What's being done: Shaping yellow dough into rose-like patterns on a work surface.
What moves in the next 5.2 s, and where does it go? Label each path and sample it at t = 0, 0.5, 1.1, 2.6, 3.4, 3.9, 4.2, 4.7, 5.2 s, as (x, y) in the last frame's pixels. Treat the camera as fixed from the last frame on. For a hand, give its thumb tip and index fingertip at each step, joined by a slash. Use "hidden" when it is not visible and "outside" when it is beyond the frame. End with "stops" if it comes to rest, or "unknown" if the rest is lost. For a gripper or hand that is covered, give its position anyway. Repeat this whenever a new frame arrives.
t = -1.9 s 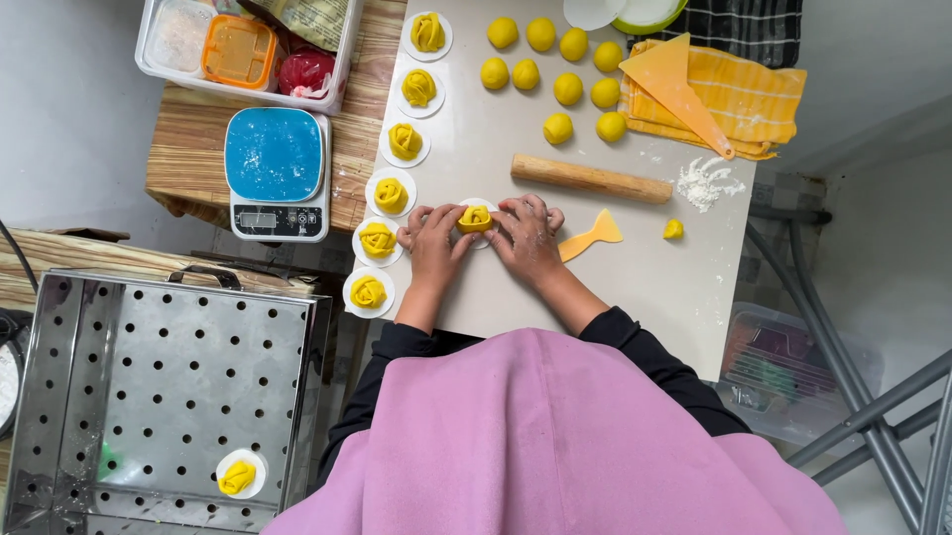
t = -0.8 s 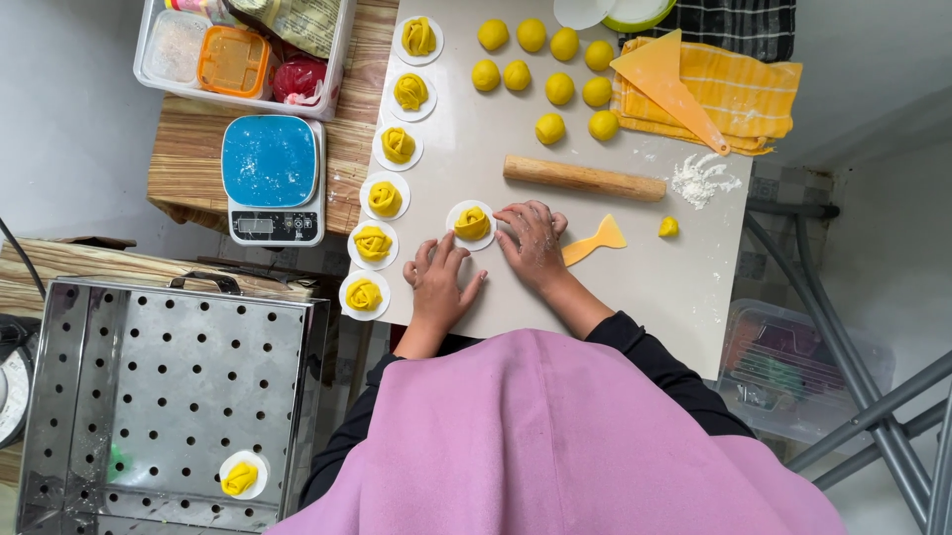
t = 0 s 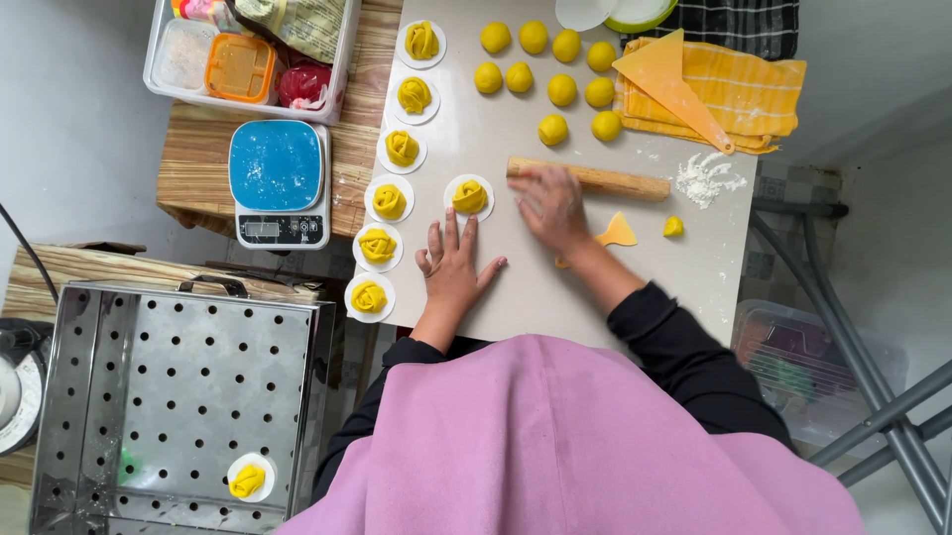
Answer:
yellow dough rose on white paper liner: (470, 196) (465, 187) (465, 184) (464, 184) (466, 184) (464, 185) (464, 186) (464, 185) (467, 174)
yellow dough ball: (519, 77) (518, 78) (516, 79) (604, 154) hidden hidden (609, 165) stops
yellow dough ball: (488, 79) (488, 79) (488, 79) (488, 79) (486, 77) (553, 129) (556, 167) stops
wooden rolling pin: (589, 178) (589, 178) (589, 178) (589, 178) (589, 178) (589, 178) (582, 200) (575, 195) (575, 195)
left hand: (503, 261)/(472, 219) (504, 251)/(468, 208) (504, 249)/(468, 208) (501, 247)/(467, 207) (504, 248)/(469, 207) (502, 247)/(468, 207) (501, 247)/(468, 208) (501, 247)/(467, 208) (504, 238)/(470, 198)
right hand: (517, 200)/(510, 188) (481, 96)/(470, 53) (505, 97)/(496, 49) (594, 165)/(599, 138) (480, 85)/(476, 72) (547, 133)/(552, 117) (543, 172)/(546, 154) (533, 132)/(536, 124) (487, 56)/(481, 42)

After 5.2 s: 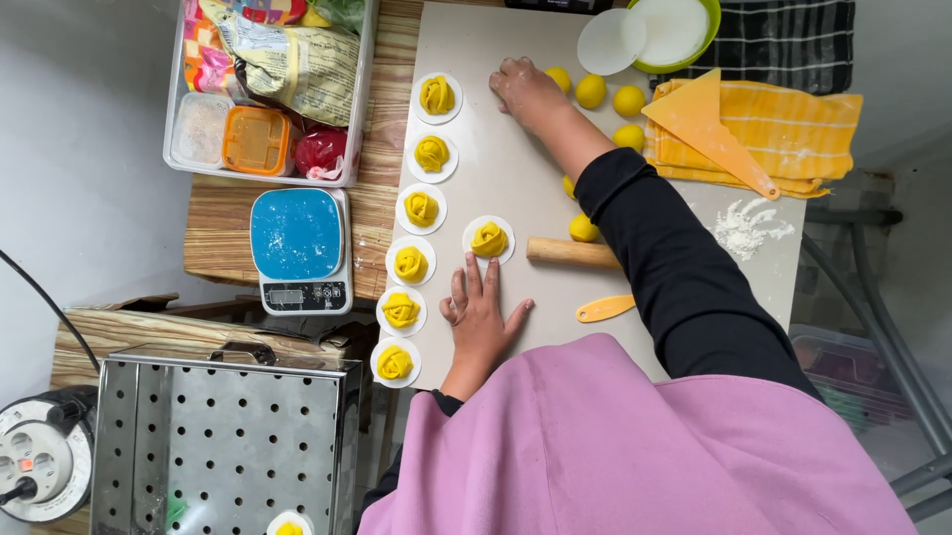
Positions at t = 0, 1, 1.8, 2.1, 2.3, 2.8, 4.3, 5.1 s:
yellow dough rose on white paper liner: (489, 241) (494, 226) (501, 123) (495, 102) (494, 102) (494, 105) (488, 117) (488, 117)
yellow dough ball: (512, 80) (508, 111) (739, 352) (718, 352) (718, 349) (718, 353) (749, 230) (752, 250)
left hand: (531, 303)/(494, 261) (512, 285)/(497, 247) (522, 190)/(509, 143) (522, 167)/(502, 121) (524, 165)/(500, 119) (521, 167)/(498, 124) (514, 266)/(516, 245) (515, 268)/(518, 251)
right hand: (506, 103)/(499, 89) (507, 115)/(501, 109) (740, 343)/(752, 340) (721, 342)/(732, 339) (714, 341)/(724, 337) (707, 344)/(717, 338) (740, 222)/(745, 212) (765, 250)/(816, 228)

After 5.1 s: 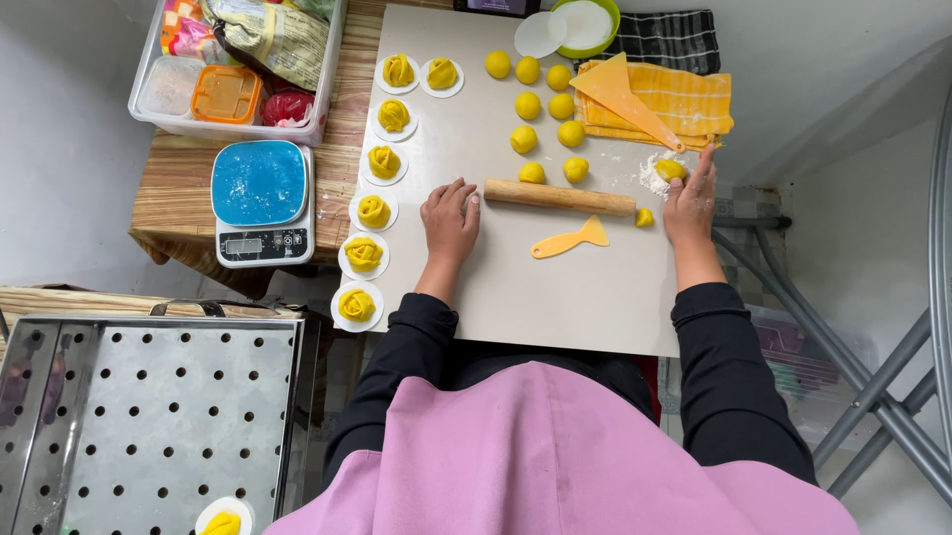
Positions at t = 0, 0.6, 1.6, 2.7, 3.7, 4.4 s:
yellow dough ball: (669, 171) (671, 171) (674, 171) (704, 211) (531, 253) (534, 249)
left hand: (473, 197)/(475, 187) (474, 198)/(474, 187) (477, 200)/(476, 188) (477, 211)/(478, 194) (535, 253)/(533, 235) (534, 256)/(532, 234)
right hand: (680, 177)/(713, 146) (693, 181)/(741, 152) (668, 173)/(681, 158) (696, 211)/(716, 199) (526, 265)/(533, 238) (531, 261)/(537, 235)

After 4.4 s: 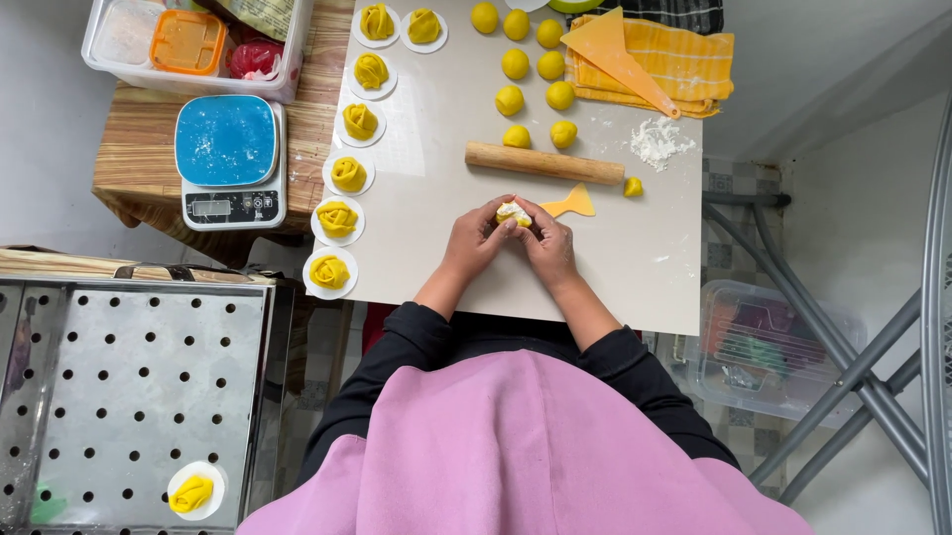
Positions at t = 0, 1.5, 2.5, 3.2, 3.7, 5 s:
yellow dough ball: (513, 214) (515, 216) (513, 214) (507, 223) (471, 215) (487, 216)
small orange plastic scraper: (567, 205) (567, 205) (567, 205) (567, 205) (574, 203) (613, 229)
left hand: (513, 222)/(513, 198) (518, 227)/(515, 208) (517, 228)/(512, 198) (518, 228)/(503, 189) (462, 197)/(479, 194) (486, 210)/(481, 180)
right hand: (510, 227)/(517, 200) (527, 219)/(534, 209) (526, 219)/(524, 201) (521, 217)/(522, 218) (518, 235)/(519, 217) (497, 258)/(505, 226)

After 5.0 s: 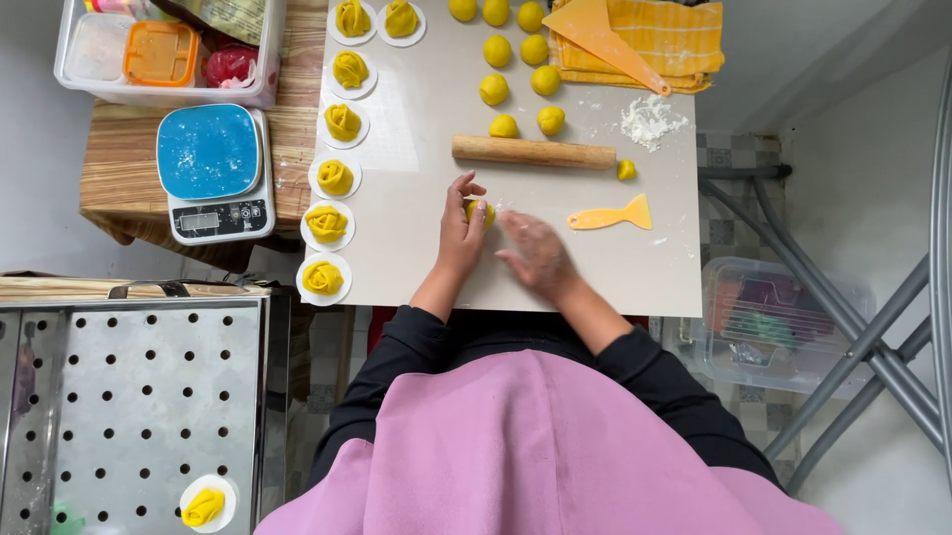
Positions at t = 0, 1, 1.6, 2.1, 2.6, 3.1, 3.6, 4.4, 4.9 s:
yellow dough ball: (479, 213) (494, 182) (478, 196) (480, 203) (474, 206) (464, 201) (474, 206) (447, 206) (458, 199)
left hand: (477, 206)/(470, 176) (481, 205)/(475, 180) (480, 205)/(476, 178) (490, 208)/(487, 180) (476, 202)/(487, 183) (466, 194)/(475, 180) (493, 211)/(489, 188) (458, 191)/(462, 192) (445, 185)/(463, 178)
right hand: (493, 254)/(498, 221) (505, 188)/(510, 180) (485, 203)/(485, 201) (479, 207)/(495, 184) (478, 209)/(487, 198) (483, 197)/(481, 191) (483, 201)/(487, 197) (483, 199)/(482, 194) (476, 202)/(478, 184)

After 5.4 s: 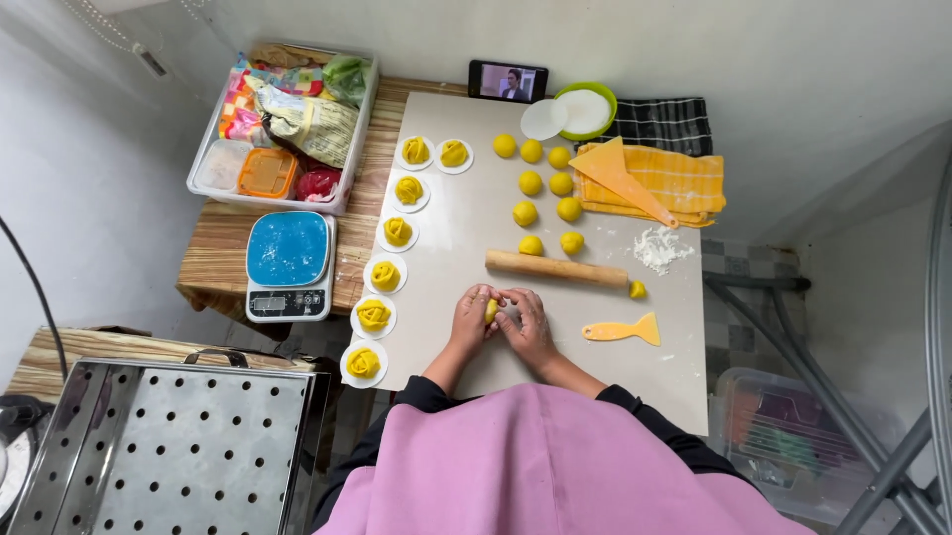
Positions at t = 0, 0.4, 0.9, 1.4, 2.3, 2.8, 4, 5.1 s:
yellow dough ball: (491, 309) (490, 315) (513, 318) (503, 328) (511, 326) (500, 322) (508, 332) (516, 340)
left hand: (483, 287)/(497, 295) (483, 290)/(502, 296) (507, 313)/(525, 307) (499, 320)/(508, 312) (511, 324)/(518, 307) (506, 322)/(508, 302) (499, 312)/(516, 338) (464, 307)/(485, 300)
right hand: (498, 315)/(501, 293) (489, 335)/(486, 305) (505, 324)/(514, 313) (492, 343)/(493, 313) (529, 322)/(517, 289) (500, 341)/(503, 302) (501, 348)/(504, 326) (496, 338)/(509, 335)

